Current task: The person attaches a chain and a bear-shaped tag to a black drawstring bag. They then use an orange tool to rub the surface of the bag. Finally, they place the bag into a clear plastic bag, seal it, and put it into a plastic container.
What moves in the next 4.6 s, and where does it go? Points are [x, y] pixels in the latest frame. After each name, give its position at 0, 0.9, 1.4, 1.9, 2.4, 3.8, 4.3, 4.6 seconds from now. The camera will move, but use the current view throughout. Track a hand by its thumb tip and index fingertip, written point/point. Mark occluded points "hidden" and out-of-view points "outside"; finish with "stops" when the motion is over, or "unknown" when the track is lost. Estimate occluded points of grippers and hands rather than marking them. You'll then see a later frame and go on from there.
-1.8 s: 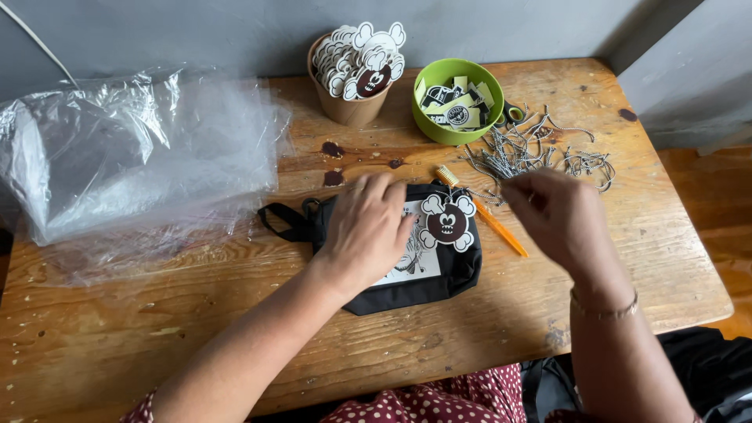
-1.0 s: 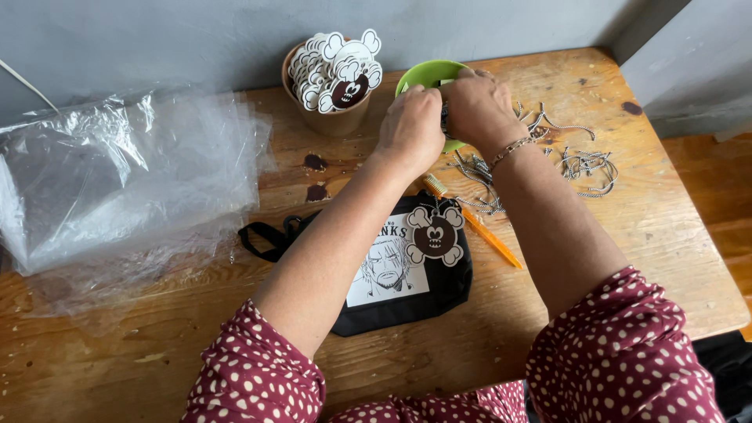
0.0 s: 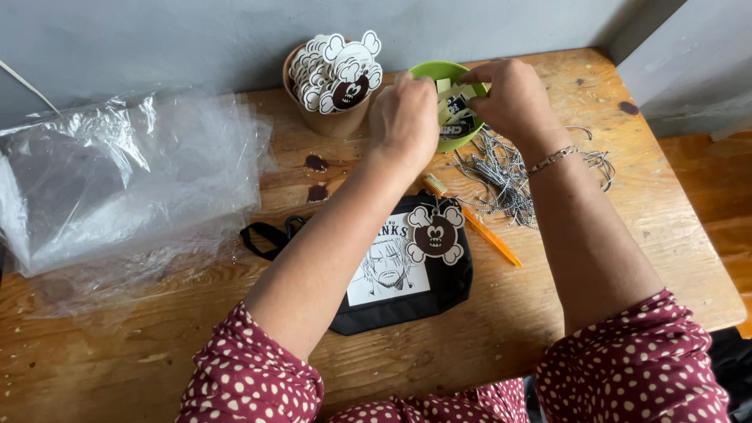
black CHIPIND sticker: hidden [383, 272] [378, 288] [362, 289] [373, 305] hidden [361, 312] [361, 312]
clear plastic bag: hidden hidden hidden hidden hidden [127, 172] [121, 182] [105, 198]
left hand: [424, 90]/[421, 119] [358, 274]/[359, 266] [367, 296]/[373, 293] [357, 297]/[352, 284] [361, 320]/[355, 302] [183, 211]/[146, 200] [140, 219]/[119, 212] [154, 233]/[140, 229]
right hand: [478, 103]/[460, 81] [420, 257]/[414, 256] [392, 273]/[385, 260] [392, 293]/[390, 280] [397, 300]/[397, 293] [191, 228]/[166, 187] [186, 213]/[182, 195] [176, 201]/[189, 185]

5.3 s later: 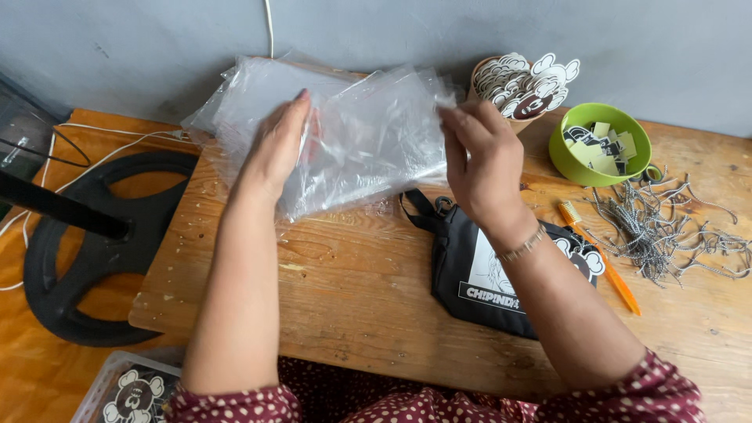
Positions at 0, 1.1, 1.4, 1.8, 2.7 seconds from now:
clear plastic bag: [370, 141] [410, 252] [415, 277] [427, 260] [451, 189]
left hand: [302, 91]/[317, 118] [371, 152]/[357, 123] [369, 152]/[348, 139] [471, 274]/[464, 262] [409, 164]/[393, 172]
right hand: [445, 119]/[434, 111] [453, 347]/[457, 343] [494, 396]/[476, 371] [500, 304]/[496, 295] [506, 200]/[522, 216]

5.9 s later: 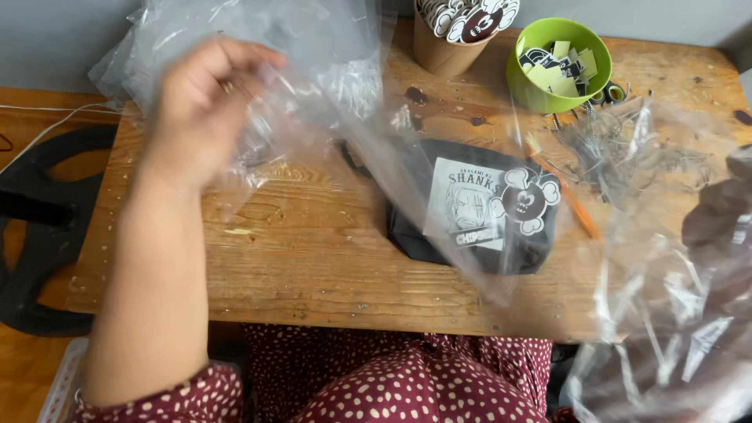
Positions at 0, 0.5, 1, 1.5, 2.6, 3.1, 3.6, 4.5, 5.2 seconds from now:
black pouch with white print and skull tag: [470, 207] [470, 207] [470, 207] [470, 207] [470, 207] [470, 207] [468, 211] [486, 222] [568, 257]
clear plastic bag: hidden [575, 244] [637, 254] [617, 253] [486, 145] [450, 134] [410, 151] [379, 158] [367, 169]
clear plastic bag: [364, 165] [245, 60] [212, 83] [270, 71] [252, 99] stops
left hand: [276, 74]/[274, 75] [234, 31]/[218, 15] [377, 50]/[365, 30] [314, 53]/outside [260, 111]/[272, 80] [492, 214]/[470, 162] [402, 179]/[412, 163] [363, 159]/[360, 112] [436, 177]/[443, 152]

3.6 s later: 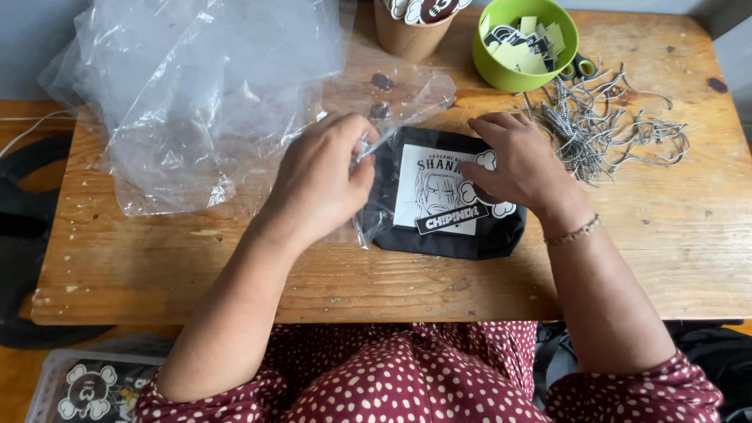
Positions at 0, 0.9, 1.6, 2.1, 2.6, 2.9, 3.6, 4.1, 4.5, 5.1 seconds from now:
black pouch with white print and skull tag: [444, 194] [462, 204] [542, 234] [477, 218] [459, 200] [459, 199] [462, 203] [454, 210] [435, 201] [440, 199]
clear plastic bag: [370, 135] [335, 144] [332, 157] [323, 166] [305, 167] [300, 166] [298, 166] [305, 168] [326, 148] [337, 125]
left hand: [364, 164]/[374, 147] [320, 146]/[311, 97] [402, 161]/[408, 134] [416, 165]/[413, 156] [406, 161]/[388, 140] [403, 158]/[390, 142] [401, 152]/[396, 147] [417, 165]/[413, 156] [424, 183]/[426, 151] [390, 217]/[362, 210]
right hand: [463, 166]/[467, 123] [482, 194]/[486, 180] [570, 224]/[552, 201] [489, 216]/[493, 191] [480, 173]/[515, 161] [469, 156]/[445, 101] [458, 145]/[463, 127] [444, 146]/[445, 126] [443, 137]/[466, 52] [448, 131]/[446, 109]

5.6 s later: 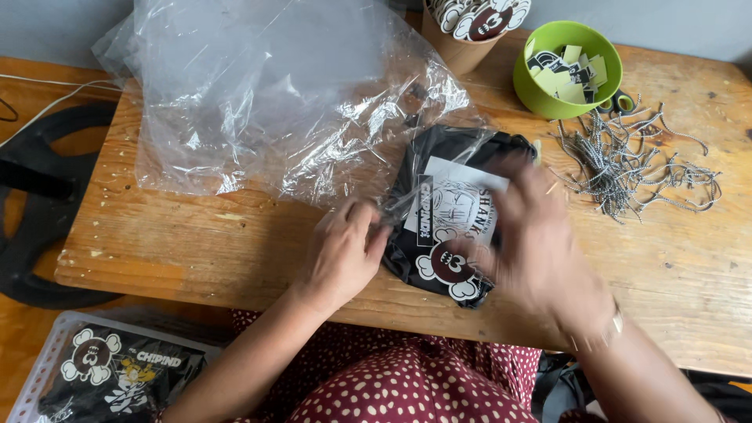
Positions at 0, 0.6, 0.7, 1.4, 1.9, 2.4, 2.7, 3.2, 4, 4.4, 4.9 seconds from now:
black pouch with white print and skull tag: [452, 211] [461, 188] [459, 185] [430, 181] [408, 169] [406, 167] [415, 185] [419, 193] [384, 173] [403, 163] [411, 155]
clear plastic bag: [364, 141] [359, 139] [359, 139] [336, 172] [325, 179] [309, 169] [307, 174] [311, 176] [377, 149] [383, 141] [396, 137]
left hand: [385, 225]/[376, 219] [376, 239]/[375, 223] [379, 245]/[378, 236] [409, 259]/[405, 262] [434, 263]/[428, 246] [428, 178]/[409, 153] [455, 105]/[428, 99] [432, 104]/[433, 96] [477, 188]/[465, 158] [414, 232]/[407, 229] [429, 256]/[436, 245]
right hand: [447, 241]/[478, 184] [428, 262]/[424, 225] [428, 254]/[423, 219] [464, 269]/[474, 206] [438, 250]/[448, 185] [444, 176]/[463, 163] [440, 178]/[454, 163] [457, 186]/[472, 144] [456, 194]/[457, 176] [450, 179]/[452, 171] [464, 174]/[462, 163]

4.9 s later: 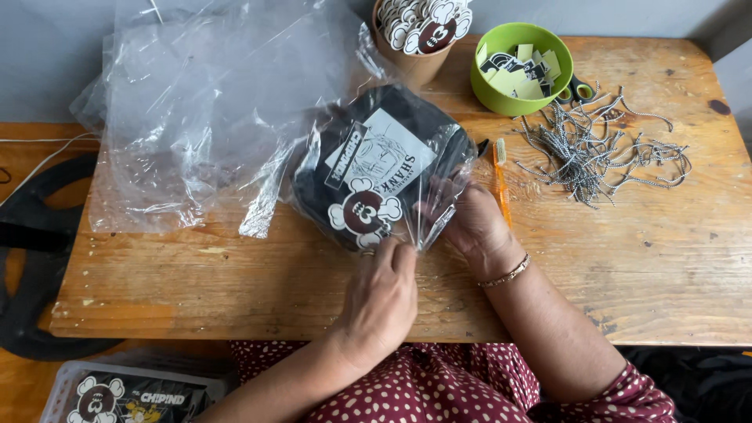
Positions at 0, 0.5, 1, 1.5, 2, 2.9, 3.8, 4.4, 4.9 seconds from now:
black pouch with white print and skull tag: [380, 167] [391, 160] [374, 168] [364, 169] [374, 175] [355, 167] [395, 205] [415, 161] [411, 152]
black CHIPIND sticker: [345, 155] [345, 155] [345, 155] [345, 155] [345, 155] [345, 155] [382, 182] [403, 197] [391, 225]
clear plastic bag: [358, 153] [372, 156] [362, 159] [365, 175] [366, 178] [367, 170] [414, 203] [429, 146] [420, 130]
left hand: [406, 263]/[411, 252] [378, 266]/[380, 268] [484, 241]/[449, 212] [477, 111]/[464, 108] [506, 139]/[494, 123] [486, 249]/[484, 237] [462, 156]/[467, 149] [398, 38]/[407, 32] [345, 59]/[326, 47]
right hand: [433, 178]/[429, 168] [443, 181]/[440, 155] [457, 188]/[438, 180] [422, 196]/[421, 192] [431, 194]/[429, 165] [409, 208]/[398, 182] [460, 230]/[449, 216] [591, 159]/[549, 98] [518, 74]/[530, 70]

